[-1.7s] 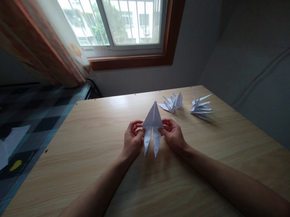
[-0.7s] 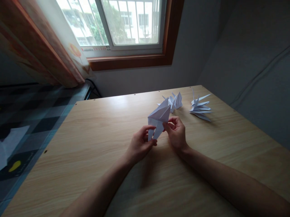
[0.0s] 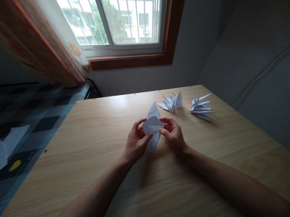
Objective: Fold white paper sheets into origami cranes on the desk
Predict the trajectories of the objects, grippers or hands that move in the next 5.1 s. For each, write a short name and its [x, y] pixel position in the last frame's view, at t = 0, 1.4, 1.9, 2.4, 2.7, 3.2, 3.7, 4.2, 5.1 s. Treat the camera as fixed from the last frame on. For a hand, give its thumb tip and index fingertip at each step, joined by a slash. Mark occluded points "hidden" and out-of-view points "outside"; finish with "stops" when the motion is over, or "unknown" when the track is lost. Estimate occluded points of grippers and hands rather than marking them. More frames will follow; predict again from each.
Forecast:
white paper crane: [153, 125] [143, 129] [153, 130] [144, 128] [143, 130] [142, 131] [145, 138] [154, 139] [163, 142]
left hand: [153, 135]/[147, 121] [132, 121]/[132, 127] [158, 141]/[150, 120] [140, 123]/[143, 123] [135, 122]/[141, 120] [131, 120]/[140, 125] [134, 121]/[137, 133] [153, 135]/[146, 129] [145, 140]/[159, 136]
right hand: [161, 129]/[159, 121] [152, 135]/[157, 144] [155, 134]/[165, 140] [153, 134]/[161, 135] [154, 137]/[154, 124] [159, 136]/[153, 126] [148, 146]/[152, 126] [158, 132]/[161, 137] [173, 121]/[174, 109]

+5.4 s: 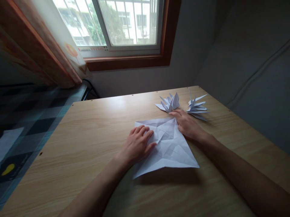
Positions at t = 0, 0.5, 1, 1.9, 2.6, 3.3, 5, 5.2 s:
white paper crane: [163, 145] [154, 147] [113, 134] [102, 125] stops
white paper crane: [165, 107] [165, 107] [165, 107] [162, 106] [154, 124] [151, 126] [156, 124] [156, 123]
left hand: [154, 143]/[154, 134] [153, 148]/[147, 127] [110, 134]/[109, 121] [121, 126]/[121, 119] [156, 133]/[149, 128] [153, 128]/[149, 129] [156, 131]/[151, 130] [155, 130]/[153, 132]
right hand: [181, 123]/[169, 114] [170, 167]/[162, 141] [159, 149]/[154, 134] [161, 118]/[162, 109] [156, 140]/[153, 133] [162, 128]/[159, 128] [156, 133]/[161, 116] [158, 131]/[162, 114]

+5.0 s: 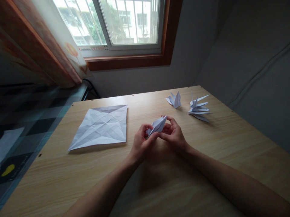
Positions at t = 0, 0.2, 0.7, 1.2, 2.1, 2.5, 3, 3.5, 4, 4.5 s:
left hand: [158, 133]/[152, 131] [156, 131]/[154, 134] [156, 132]/[156, 135] [154, 130]/[154, 132] [152, 134]/[156, 135] [158, 134]/[152, 130] [158, 134]/[155, 124] [154, 130]/[152, 132] [155, 131]/[151, 129] [157, 131]/[154, 132]
right hand: [158, 135]/[163, 117] [159, 133]/[163, 115] [154, 140]/[157, 128] [156, 137]/[159, 132] [164, 125]/[159, 128] [159, 131]/[160, 127] [160, 129]/[161, 128] [157, 134]/[163, 127] [159, 134]/[157, 131] [160, 136]/[163, 135]

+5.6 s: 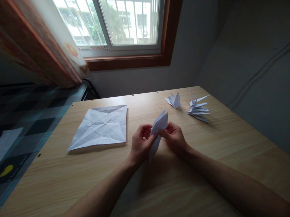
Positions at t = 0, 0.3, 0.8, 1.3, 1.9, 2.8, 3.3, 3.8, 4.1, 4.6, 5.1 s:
white paper crane: [158, 128] [158, 129] [156, 145] [157, 132] [159, 138] [157, 133] [158, 136] [157, 136] [157, 133] [158, 128] [156, 132]
left hand: [157, 133]/[153, 128] [155, 133]/[156, 125] [160, 141]/[156, 140] [157, 135]/[153, 125] [159, 135]/[149, 134] [157, 137]/[154, 131] [158, 139]/[153, 135] [158, 138]/[151, 129] [156, 139]/[151, 134] [154, 130]/[147, 128] [147, 131]/[151, 132]
right hand: [159, 131]/[163, 131] [159, 133]/[165, 134] [159, 143]/[163, 145] [161, 129]/[164, 128] [159, 130]/[159, 125] [159, 133]/[157, 128] [161, 139]/[158, 131] [158, 134]/[158, 131] [158, 132]/[158, 130] [162, 125]/[164, 120] [166, 126]/[160, 128]

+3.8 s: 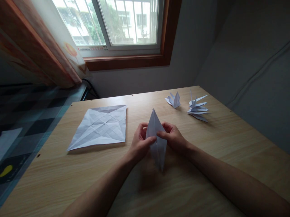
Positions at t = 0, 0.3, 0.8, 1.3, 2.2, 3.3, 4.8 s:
white paper crane: [156, 136] [157, 133] [157, 128] [156, 132] [154, 132] [155, 133] [158, 134]
left hand: [157, 138]/[151, 129] [156, 138]/[151, 134] [154, 129]/[146, 128] [146, 131]/[150, 131] [150, 129]/[149, 130] [155, 133]/[154, 123] [151, 131]/[152, 136]
right hand: [157, 134]/[158, 130] [157, 132]/[157, 130] [162, 125]/[164, 119] [165, 126]/[159, 128] [160, 134]/[157, 129] [162, 127]/[156, 120] [157, 136]/[161, 127]

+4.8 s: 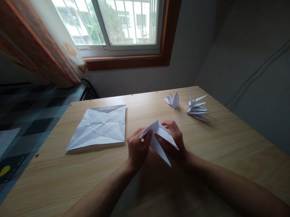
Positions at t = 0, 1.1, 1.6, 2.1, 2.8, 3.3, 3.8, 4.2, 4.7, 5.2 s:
white paper crane: [158, 134] [173, 133] [172, 133] [176, 133] [175, 131] [168, 131] [148, 117] [148, 107] [109, 125] [110, 126]
left hand: [150, 131]/[152, 136] [144, 139]/[166, 131] [155, 140]/[163, 136] [153, 140]/[157, 139] [161, 145]/[158, 130] [155, 139]/[152, 148] [127, 114]/[128, 117] [128, 112]/[125, 119] [88, 125]/[78, 124] [124, 120]/[118, 111]
right hand: [157, 136]/[160, 127] [169, 116]/[172, 122] [168, 114]/[171, 121] unknown

